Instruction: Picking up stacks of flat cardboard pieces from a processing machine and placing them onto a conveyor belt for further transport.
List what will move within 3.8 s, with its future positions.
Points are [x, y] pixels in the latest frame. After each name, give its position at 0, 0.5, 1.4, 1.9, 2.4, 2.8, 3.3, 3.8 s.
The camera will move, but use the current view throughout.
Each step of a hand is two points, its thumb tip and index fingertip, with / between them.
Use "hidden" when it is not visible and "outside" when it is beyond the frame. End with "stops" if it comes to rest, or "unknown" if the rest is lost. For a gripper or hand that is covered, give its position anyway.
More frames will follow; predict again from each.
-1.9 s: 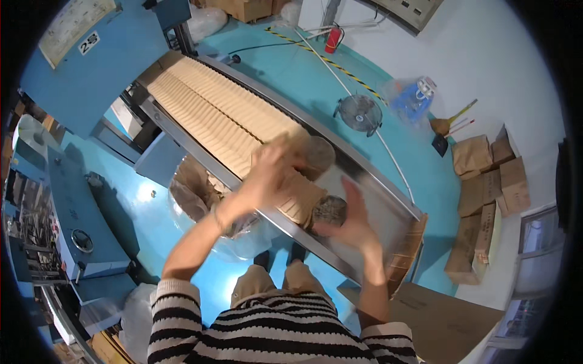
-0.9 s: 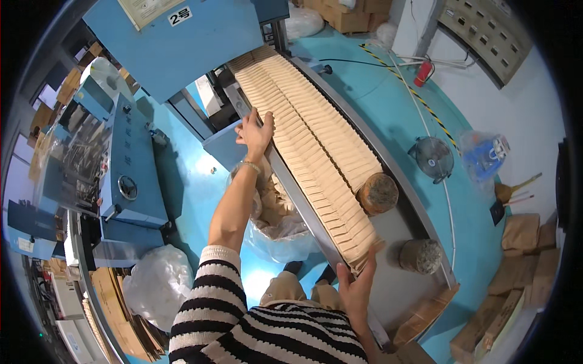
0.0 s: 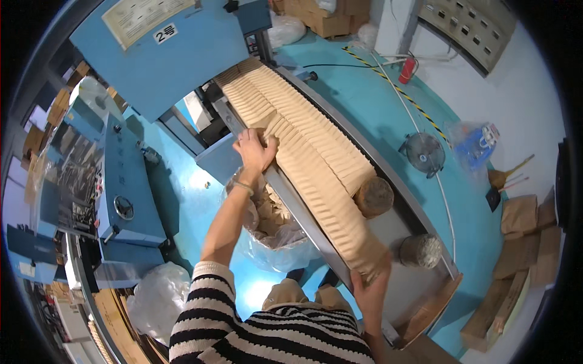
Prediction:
row of tan cardboard pieces: [326, 202] [320, 193] [364, 249] [368, 362] outside outside outside outside
left hand: [269, 136]/[258, 132] [298, 130]/[287, 116] [345, 233]/[362, 201] outside outside outside unknown
right hand: [351, 271]/[384, 251] [370, 236]/[381, 218] [394, 293]/[424, 277] outside outside outside outside outside

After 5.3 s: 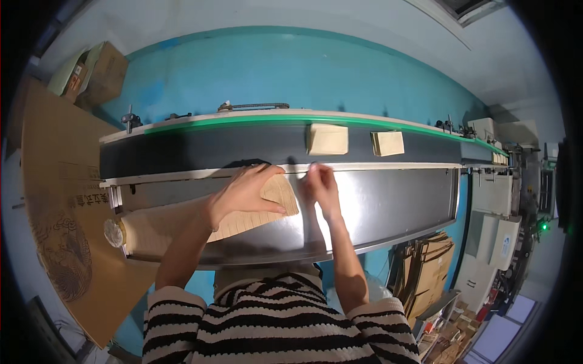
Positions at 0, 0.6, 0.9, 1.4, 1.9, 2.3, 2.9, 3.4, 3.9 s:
row of tan cardboard pieces: [211, 219] [197, 225] [195, 225] [183, 223] [204, 227] [186, 217] [175, 229] [177, 226] [199, 229]
small tan cardboard stack: hidden [294, 158] [406, 145] stops
small tan cardboard stack: hidden hidden [275, 198] [373, 136] stops
small tan cardboard stack: hidden hidden hidden [246, 204] [321, 136] stops
small tan cardboard stack: hidden hidden hidden hidden hidden [261, 186] [270, 178] [315, 148] [315, 148]
small tan cardboard stack: hidden hidden hidden hidden hidden hidden hidden [259, 193] [304, 141]
left hand: [280, 213]/[281, 173] [260, 221]/[265, 179] [257, 220]/[262, 178] [242, 218]/[248, 180] [259, 214]/[259, 179] [238, 209]/[242, 167] [233, 222]/[239, 179] [234, 223]/[242, 174] [251, 223]/[256, 175]
right hand: [307, 170]/[308, 170] [295, 178]/[295, 176] [275, 197]/[278, 195] [263, 195]/[263, 194] [352, 155]/[349, 160] [258, 185]/[261, 184] [269, 187]/[270, 185] [256, 192]/[257, 192] [325, 158]/[323, 162]

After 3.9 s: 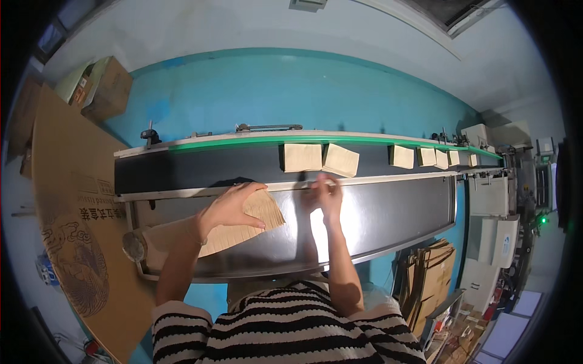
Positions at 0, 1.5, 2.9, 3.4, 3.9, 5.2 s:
row of tan cardboard pieces: [217, 232] [199, 230] [176, 234] [170, 238] [166, 237] [154, 242]
small tan cardboard stack: hidden hidden hidden [238, 170] [264, 164] hidden
left hand: [261, 226]/[264, 187] [241, 225]/[242, 184] [215, 234]/[216, 201] [206, 237]/[206, 205] [195, 238]/[195, 207] [176, 243]/[177, 215]
right hand: [320, 171]/[319, 175] [254, 196]/[260, 194] [240, 190]/[242, 192] [226, 192]/[230, 195] [221, 203]/[224, 199] [178, 224]/[189, 220]

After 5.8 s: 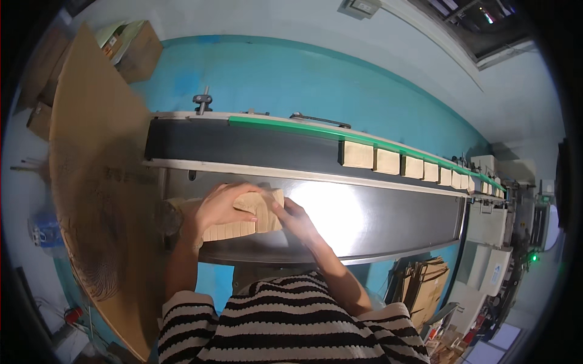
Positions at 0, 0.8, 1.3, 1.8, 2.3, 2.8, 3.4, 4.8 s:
row of tan cardboard pieces: [228, 217] [210, 223] [210, 228] [229, 209] [238, 207] [240, 205] [240, 208] [218, 215]
small tan cardboard stack: [276, 206] [339, 157] hidden hidden hidden hidden hidden hidden
small tan cardboard stack: hidden [271, 183] [313, 162] [313, 162] hidden hidden hidden hidden
small tan cardboard stack: hidden hidden [251, 221] [289, 163] [366, 162] [366, 162] hidden hidden
small tan cardboard stack: hidden hidden hidden hidden [275, 199] [312, 152] [312, 152] hidden
left hand: [255, 221]/[260, 191] [239, 224]/[241, 196] [203, 251]/[172, 246] [257, 222]/[216, 196] [266, 220]/[228, 191] [266, 219]/[235, 189] [260, 223]/[234, 194] [233, 223]/[213, 199]
right hand: [272, 203]/[271, 202] [275, 187]/[271, 188] [247, 215]/[245, 214] [289, 178]/[287, 177] [270, 204]/[267, 200] [267, 194]/[268, 193] [260, 198]/[261, 198] [253, 187]/[247, 193]

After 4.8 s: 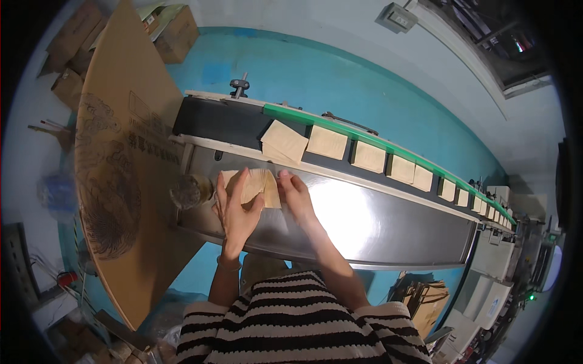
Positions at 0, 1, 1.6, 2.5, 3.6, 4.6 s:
row of tan cardboard pieces: [248, 187] [275, 181] [290, 177] [298, 183] [320, 179] [309, 177]
small tan cardboard stack: [283, 143] [335, 153] [376, 150] [409, 164] hidden hidden
left hand: [260, 197]/[246, 171] [281, 196]/[272, 164] [294, 193]/[286, 160] [310, 199]/[275, 166] [333, 191]/[308, 163] [313, 186]/[300, 167]
right hand: [285, 167]/[277, 173] [341, 166]/[353, 172] [363, 167]/[368, 167] [313, 178]/[312, 176] [340, 177]/[333, 179] [378, 170]/[380, 173]

